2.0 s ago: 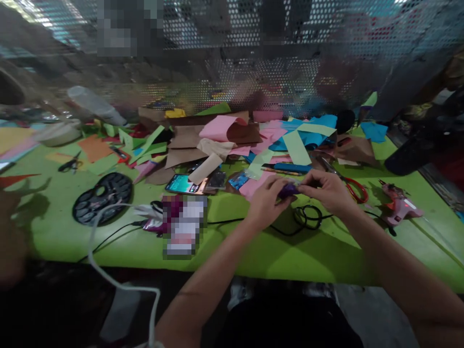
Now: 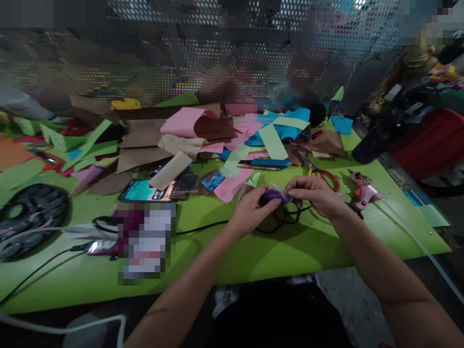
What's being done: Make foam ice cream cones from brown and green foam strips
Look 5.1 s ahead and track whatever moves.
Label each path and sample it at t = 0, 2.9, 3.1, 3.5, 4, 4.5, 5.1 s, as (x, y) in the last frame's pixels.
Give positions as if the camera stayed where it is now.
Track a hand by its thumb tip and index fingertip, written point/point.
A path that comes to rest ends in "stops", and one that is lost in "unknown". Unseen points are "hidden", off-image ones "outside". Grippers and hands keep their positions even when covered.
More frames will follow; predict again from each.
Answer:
plastic bag of purple clay: (272, 196) (277, 184) (272, 178) (260, 182) (261, 183) (257, 182) (257, 181)
left hand: (281, 198)/(276, 199) (278, 196)/(273, 184) (275, 196)/(263, 168) (264, 188)/(257, 168) (263, 185)/(263, 181) (258, 183)/(260, 185) (258, 183)/(260, 176)

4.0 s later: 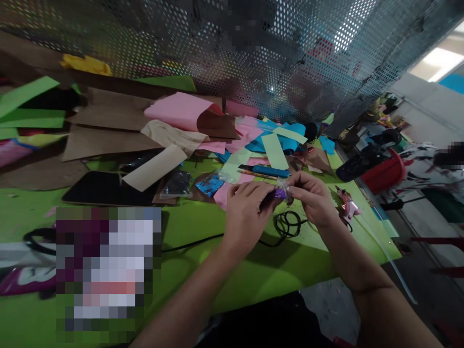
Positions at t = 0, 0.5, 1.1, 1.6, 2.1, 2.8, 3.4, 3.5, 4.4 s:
plastic bag of purple clay: (277, 194) (273, 193) (274, 191) (275, 192) (272, 194) (270, 193) (267, 194) stops
left hand: (278, 196)/(277, 191) (274, 193)/(274, 195) (271, 193)/(274, 186) stops
right hand: (286, 188)/(288, 189) (286, 190)/(284, 184) (279, 195)/(282, 186) (276, 195)/(278, 191) (276, 195)/(281, 196) (279, 192)/(280, 190) (275, 196)/(278, 195) (276, 196)/(279, 196) (277, 194)/(277, 191)

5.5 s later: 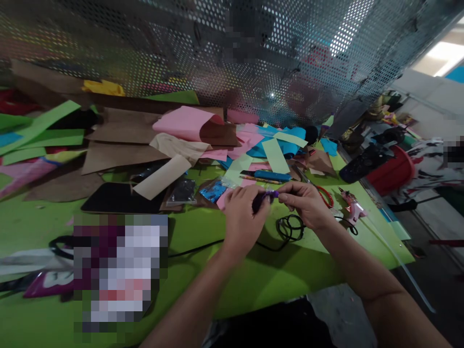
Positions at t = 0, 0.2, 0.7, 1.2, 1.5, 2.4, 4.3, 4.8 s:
plastic bag of purple clay: (262, 198) (262, 198) (262, 198) (265, 200) (262, 198) (213, 188) (210, 198) (210, 198)
small purple clay ball: (275, 194) (275, 194) (278, 192) (281, 186) (287, 184) (292, 183) hidden hidden
left hand: (265, 198)/(266, 198) (267, 197)/(267, 198) (264, 197)/(266, 197) (270, 199)/(269, 200) (264, 197)/(263, 197) (220, 184)/(206, 177) (260, 207)/(268, 183) unknown
right hand: (277, 197)/(277, 194) (278, 196)/(278, 194) (281, 193)/(281, 193) (284, 188)/(283, 186) (293, 184)/(290, 184) (296, 183)/(291, 183) (270, 254)/(262, 197) (261, 266)/(243, 204)

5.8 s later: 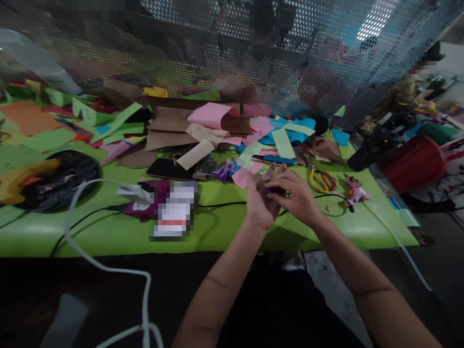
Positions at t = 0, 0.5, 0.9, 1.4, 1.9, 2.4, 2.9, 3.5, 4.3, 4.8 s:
small purple clay ball: (269, 191) (271, 191) (273, 190) (280, 187) (293, 182) (293, 161) (297, 163) stops
green and brown foam ice cream cone: (268, 174) (268, 174) (268, 174) (268, 174) (261, 175) (262, 175) (271, 168) (279, 173) (285, 180) (285, 180)
left hand: (251, 170)/(276, 162) (250, 167)/(275, 159) (256, 167)/(276, 163) (281, 184)/(279, 190) (265, 176)/(262, 175) (262, 181)/(256, 179) (271, 179)/(262, 171) (279, 184)/(277, 177) (286, 194)/(280, 184) (286, 193)/(281, 183)
right hand: (266, 193)/(264, 189) (271, 192)/(269, 190) (272, 190)/(273, 191) (282, 186)/(281, 186) (292, 180)/(292, 180) (292, 165)/(294, 158) (297, 165)/(299, 160) (302, 163)/(303, 160) (299, 164)/(299, 164) (297, 165)/(298, 164)

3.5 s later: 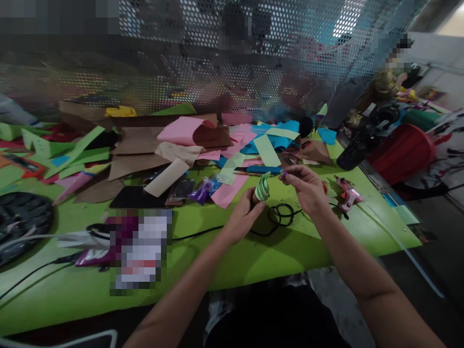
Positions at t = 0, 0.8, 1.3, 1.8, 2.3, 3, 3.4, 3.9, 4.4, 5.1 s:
small purple clay ball: (283, 178) (281, 177) (280, 179) (278, 180) (277, 182) (278, 182) (281, 184) (277, 182) stops
green and brown foam ice cream cone: (260, 191) (269, 199) (268, 198) (268, 199) (268, 200) (270, 203) (272, 205) (268, 201) stops
left hand: (264, 201)/(262, 191) (274, 211)/(267, 199) (273, 209)/(268, 198) (273, 210)/(270, 198) (272, 210)/(269, 197) (278, 217)/(279, 201) (279, 220)/(281, 205) (273, 211)/(269, 198) stops
right hand: (285, 176)/(286, 172) (282, 179)/(283, 177) (280, 180)/(281, 178) (278, 181)/(279, 179) (277, 182)/(278, 182) (280, 186)/(277, 176) (280, 189)/(279, 184) (279, 185)/(278, 179) stops

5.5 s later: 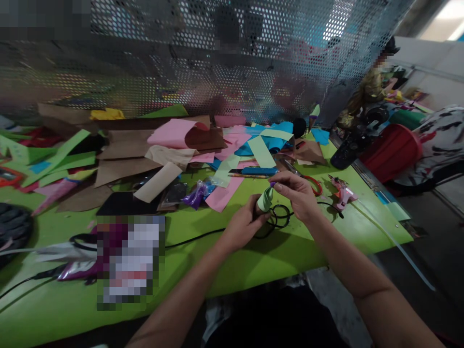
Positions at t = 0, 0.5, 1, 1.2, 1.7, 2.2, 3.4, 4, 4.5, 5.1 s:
left hand: (270, 213)/(265, 202) (272, 216)/(270, 204) (274, 220)/(275, 207) (269, 219)/(274, 218) (269, 221)/(270, 223) (275, 219)/(274, 201) (265, 209)/(259, 196) (267, 212)/(262, 198) (273, 220)/(273, 212) (271, 222)/(265, 226)

